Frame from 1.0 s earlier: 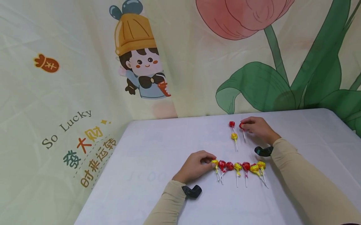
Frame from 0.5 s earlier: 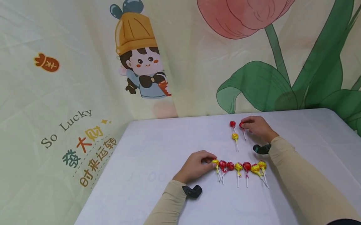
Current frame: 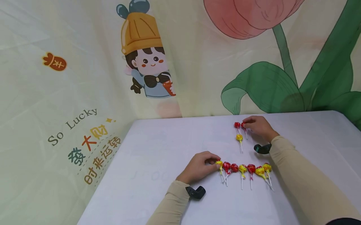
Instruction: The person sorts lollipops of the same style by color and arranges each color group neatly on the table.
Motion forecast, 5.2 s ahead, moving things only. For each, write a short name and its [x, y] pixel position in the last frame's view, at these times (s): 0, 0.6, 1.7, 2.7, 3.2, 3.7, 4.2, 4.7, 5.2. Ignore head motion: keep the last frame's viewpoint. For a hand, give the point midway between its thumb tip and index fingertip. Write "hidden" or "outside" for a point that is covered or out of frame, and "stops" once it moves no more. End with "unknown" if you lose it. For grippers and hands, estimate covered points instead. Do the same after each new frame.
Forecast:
yellow lollipop: [220, 167] [220, 167] [220, 167] [219, 166] [218, 166] [219, 165] [218, 163] [217, 161] [216, 160]
left hand: [210, 161] [211, 161] [210, 161] [209, 161] [209, 160] [209, 160] [208, 158] [208, 157] [206, 154]
right hand: [232, 123] [233, 123] [234, 123] [239, 124] [241, 130] [243, 136] [245, 141] [249, 148] [251, 154]

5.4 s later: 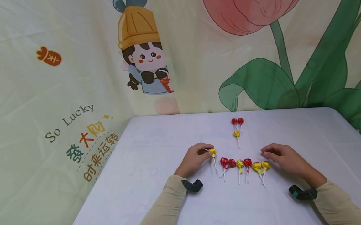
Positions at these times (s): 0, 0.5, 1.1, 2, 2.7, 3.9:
yellow lollipop: [213, 154] [214, 152] [214, 147] [216, 142] [218, 140] [219, 137]
left hand: [203, 149] [203, 146] [203, 141] [206, 137] [208, 134] [209, 132]
right hand: [249, 152] [252, 158] [251, 160] stops

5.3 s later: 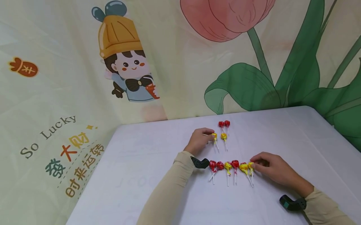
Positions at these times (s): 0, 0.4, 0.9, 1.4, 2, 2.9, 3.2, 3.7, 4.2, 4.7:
left hand: [205, 134] [206, 134] [208, 134] [209, 134] [208, 133] [206, 133] [205, 133] [199, 140] [199, 149] [198, 155]

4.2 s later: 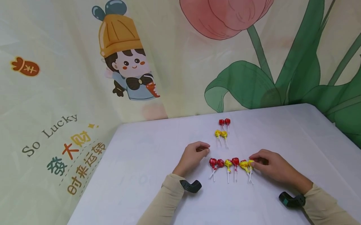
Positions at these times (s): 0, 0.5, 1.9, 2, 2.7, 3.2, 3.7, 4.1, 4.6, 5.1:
yellow lollipop: [251, 165] [251, 164] [249, 152] [248, 150] [239, 138] [235, 136] [232, 135] stops
left hand: [199, 147] [198, 153] [203, 159] stops
right hand: [238, 160] [238, 160] [237, 147] [235, 145] [227, 134] [224, 132] [221, 132] stops

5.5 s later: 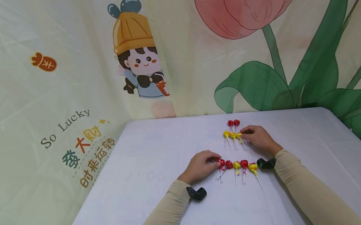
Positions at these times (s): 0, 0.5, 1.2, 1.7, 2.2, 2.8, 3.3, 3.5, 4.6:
red lollipop: [222, 165] [222, 165] [221, 165] [221, 165] [220, 162] [219, 160] [218, 157] [217, 157] [214, 148]
left hand: [211, 160] [211, 160] [211, 161] [211, 161] [210, 158] [209, 156] [207, 153] [207, 152] [203, 143]
right hand: [229, 134] [230, 134] [234, 135] [237, 137] [239, 142] [242, 152] [243, 158] [243, 159] [241, 163]

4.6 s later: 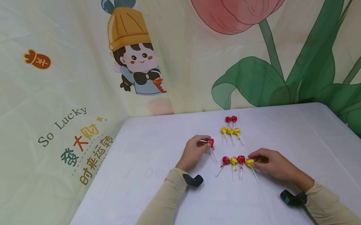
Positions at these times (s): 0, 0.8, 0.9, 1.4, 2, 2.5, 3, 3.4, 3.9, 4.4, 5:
red lollipop: [212, 144] [212, 130] [212, 127] [213, 119] [214, 118] [219, 119] [221, 120] stops
left hand: [200, 140] [201, 126] [201, 123] [202, 115] [202, 114] [207, 115] [210, 116] [211, 115] [211, 116] [211, 116] [209, 119]

